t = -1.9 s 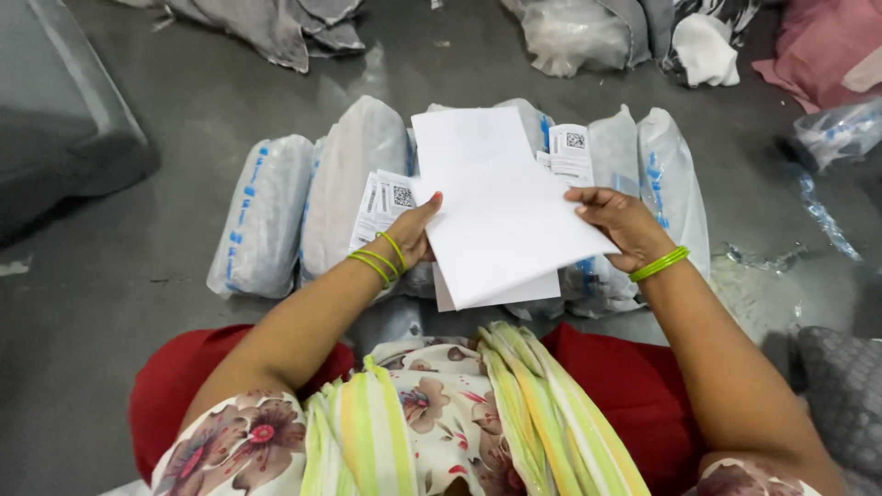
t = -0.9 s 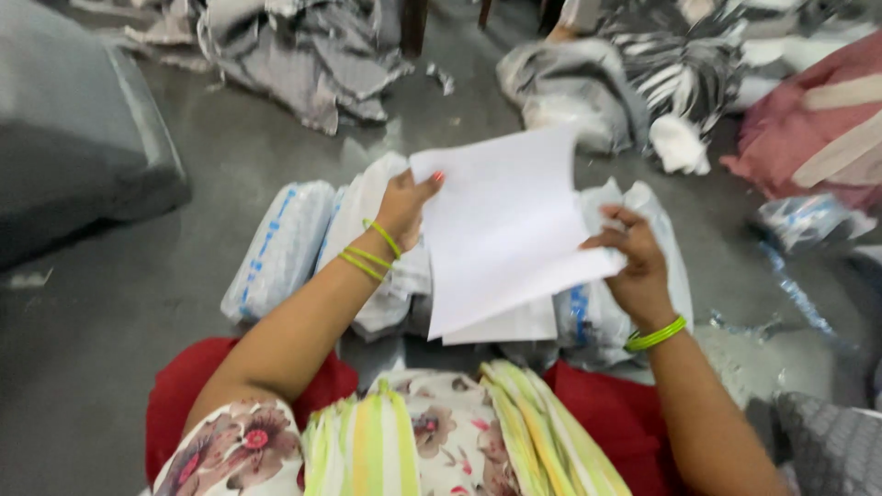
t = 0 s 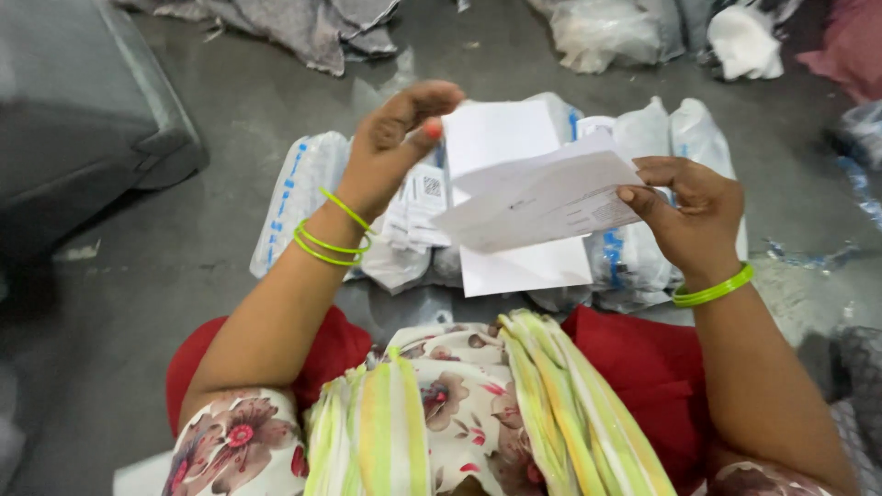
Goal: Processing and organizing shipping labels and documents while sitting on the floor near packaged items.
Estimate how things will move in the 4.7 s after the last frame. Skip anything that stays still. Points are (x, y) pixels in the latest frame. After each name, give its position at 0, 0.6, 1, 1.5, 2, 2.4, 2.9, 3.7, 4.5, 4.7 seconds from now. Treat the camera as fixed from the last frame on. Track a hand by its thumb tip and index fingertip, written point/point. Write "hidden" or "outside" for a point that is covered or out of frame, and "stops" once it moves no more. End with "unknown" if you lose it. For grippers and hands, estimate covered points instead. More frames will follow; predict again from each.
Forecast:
white printed shipping label sheet: (544, 200) (534, 212) (550, 201) (546, 197) (541, 201) (548, 226) (527, 217) (536, 248) (471, 222) (488, 234)
left hand: (444, 131)/(452, 94) (529, 194)/(525, 184) (529, 192)/(526, 181) (523, 184)/(526, 172) (522, 185)/(519, 179) (522, 214)/(524, 205) (502, 197)/(496, 195) (549, 243)/(553, 223) (492, 181)/(475, 173) (506, 195)/(500, 182)
right hand: (621, 190)/(633, 180) (573, 214)/(592, 205) (570, 211)/(585, 192) (573, 210)/(588, 195) (571, 214)/(583, 200) (549, 228)/(574, 186) (599, 202)/(603, 188) (537, 243)/(575, 164) (554, 222)/(549, 208) (534, 228)/(536, 198)

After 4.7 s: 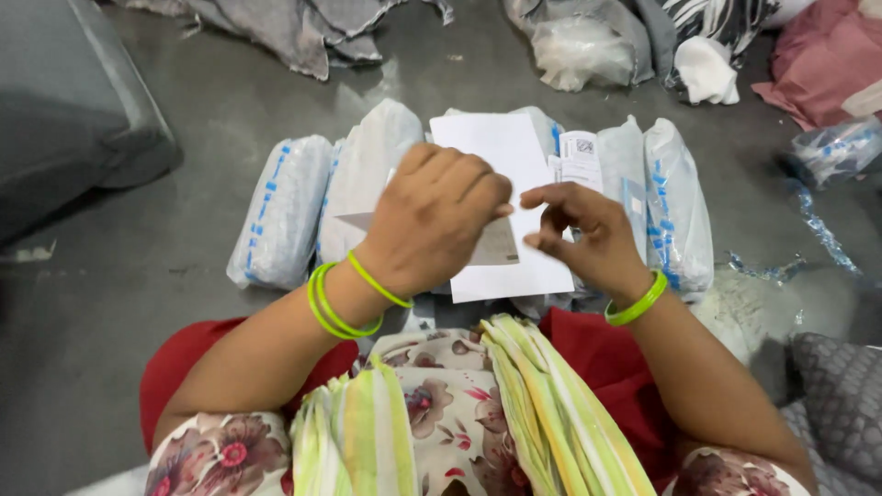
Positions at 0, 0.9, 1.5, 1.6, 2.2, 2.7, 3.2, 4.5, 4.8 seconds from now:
white printed shipping label sheet: (485, 242) (529, 189) (511, 219) (509, 221) (516, 279) (526, 283) (580, 230) (526, 224) (520, 223)
left hand: (502, 204)/(496, 192) (463, 179)/(467, 147) (427, 180)/(459, 183) (426, 181)/(457, 182) (515, 256)/(511, 240) (509, 252)/(506, 244) (446, 196)/(444, 194) (463, 204)/(477, 192) (448, 200)/(469, 184)
right hand: (526, 236)/(527, 207) (593, 176)/(598, 169) (600, 193)/(595, 183) (589, 193)/(597, 181) (522, 256)/(528, 232) (543, 252)/(562, 233) (657, 181)/(693, 176) (581, 221)/(576, 207) (599, 229)/(583, 214)

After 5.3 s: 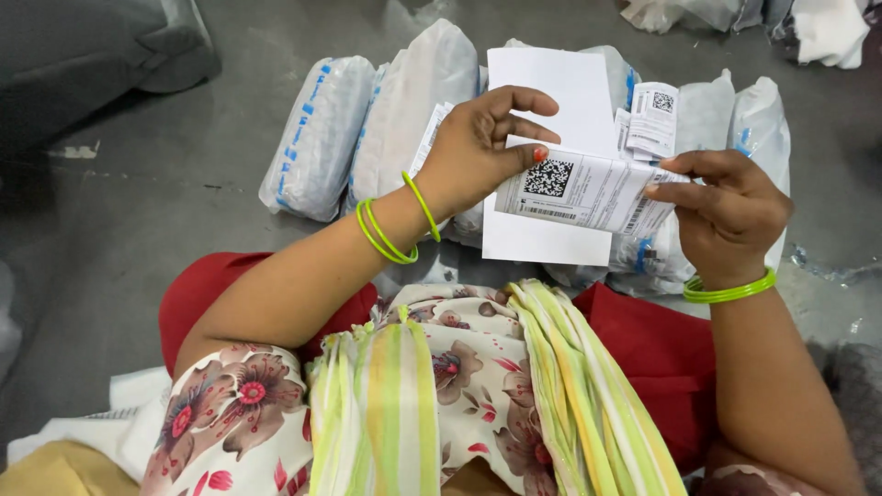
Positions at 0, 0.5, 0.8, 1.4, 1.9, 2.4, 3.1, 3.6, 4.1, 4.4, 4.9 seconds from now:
white printed shipping label sheet: (582, 190) (574, 210) (562, 211) (545, 206) (533, 196) (559, 232) (519, 181) (602, 99) (433, 110) (460, 132) (487, 133)
white printed shipping label sheet: (551, 172) (551, 172) (551, 172) (551, 172) (551, 172) (551, 172) (551, 172) (551, 172) (551, 172) (551, 172) (571, 178)
left hand: (542, 153)/(551, 114) (550, 168)/(580, 143) (550, 159)/(574, 136) (554, 149)/(557, 132) (549, 149)/(566, 119) (569, 201)/(591, 186) (553, 121)/(563, 78) (571, 180)/(563, 158) (429, 159)/(425, 128) (445, 155)/(400, 98) (490, 242)/(526, 233)
right hand: (659, 181)/(655, 191) (621, 220)/(624, 193) (582, 221)/(602, 218) (578, 216)/(594, 233) (577, 222)/(588, 229) (573, 214)/(575, 208) (590, 210)/(598, 198) (621, 170)/(624, 181) (581, 186)/(576, 175) (623, 167)/(623, 136) (649, 262)/(649, 237)

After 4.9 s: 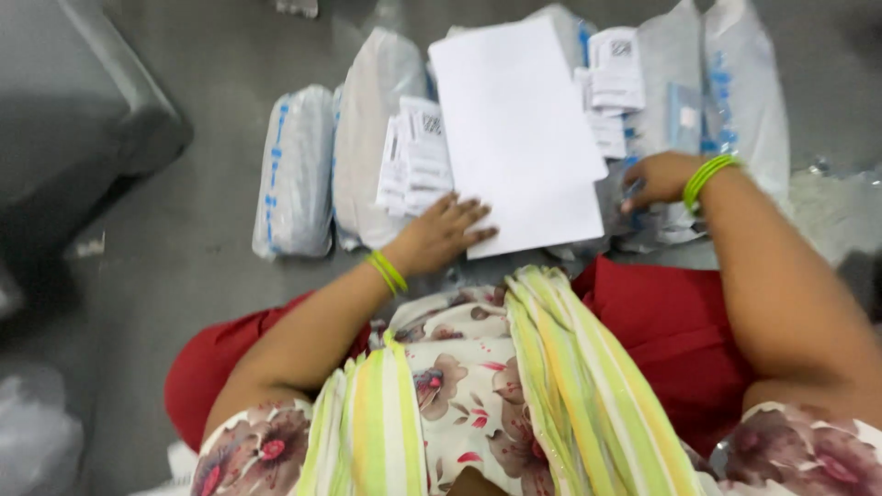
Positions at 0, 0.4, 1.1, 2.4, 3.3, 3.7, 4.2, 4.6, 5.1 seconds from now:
white printed shipping label sheet: (521, 158) (524, 162) (523, 254) (576, 184) (534, 178) (529, 154) (537, 168) (544, 139) (565, 108)
left hand: (463, 243)/(495, 225) (472, 237)/(484, 228) (502, 231)/(521, 227) (505, 292)/(537, 290) (452, 189)/(464, 191) (426, 169)/(420, 129) (447, 179)/(443, 153) (436, 172)/(429, 135) (450, 207)/(469, 199)
right hand: (631, 213)/(625, 186) (603, 210)/(599, 194) (518, 233)/(512, 255) (643, 121)/(630, 87) (588, 153)/(587, 126) (587, 150)/(587, 123) (622, 112)/(624, 112) (613, 118)/(609, 108) (605, 111)/(607, 105)

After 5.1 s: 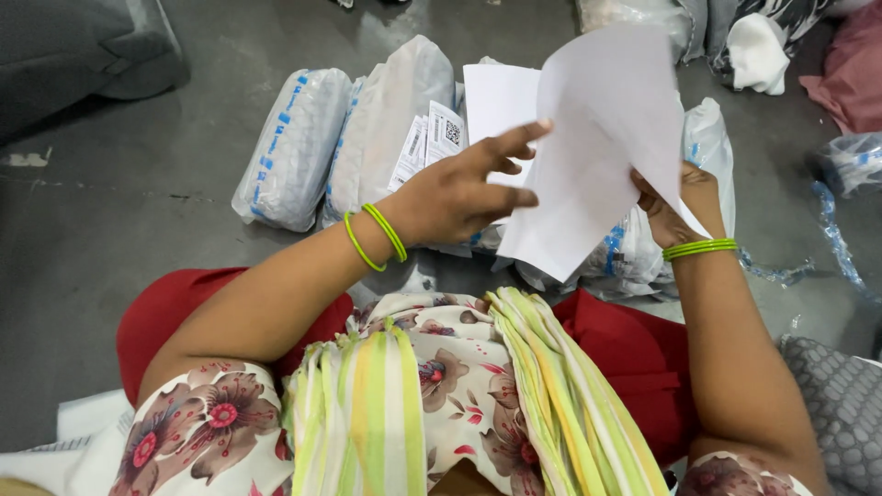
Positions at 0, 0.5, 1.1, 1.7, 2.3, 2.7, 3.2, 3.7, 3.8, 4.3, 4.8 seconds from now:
white printed shipping label sheet: (606, 152) (583, 181) (588, 193) (593, 194) (545, 195) (543, 202) (547, 204) (577, 203) (575, 217) (566, 202) (575, 264)
left hand: (505, 200)/(531, 196) (527, 192)/(522, 178) (523, 171)/(523, 163) (522, 167)/(520, 129) (525, 176)/(527, 137) (525, 182)/(524, 144) (529, 190)/(532, 158) (499, 188)/(493, 167) (497, 176)/(485, 148) (522, 212)/(533, 185) (540, 229)/(567, 184)
right hand: (643, 164)/(646, 160) (632, 180)/(632, 172) (616, 192)/(615, 183) (626, 183)/(628, 172) (630, 173)/(640, 154) (562, 194)/(571, 163) (566, 189)/(573, 178) (636, 181)/(644, 176) (651, 178)/(654, 175) (549, 235)/(574, 205) (630, 218)/(638, 213)

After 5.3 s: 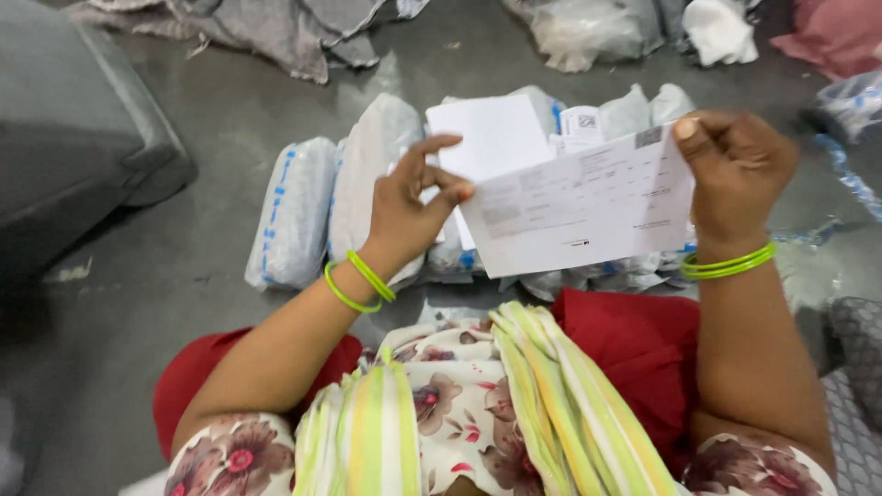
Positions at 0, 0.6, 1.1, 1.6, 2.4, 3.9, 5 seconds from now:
white printed shipping label sheet: (579, 207) (507, 179) (533, 163) (527, 166) (524, 214) (513, 195) (529, 241)
left hand: (469, 193)/(456, 141) (499, 216)/(537, 182) (467, 181)/(449, 100) (471, 173)/(464, 136) (441, 182)/(465, 174) (464, 187)/(469, 147) (497, 246)/(485, 221)
right hand: (679, 128)/(682, 136) (542, 200)/(529, 165) (594, 161)/(601, 160) (585, 165)/(597, 168) (602, 179)/(590, 169) (569, 192)/(579, 150) (552, 193)/(558, 189)

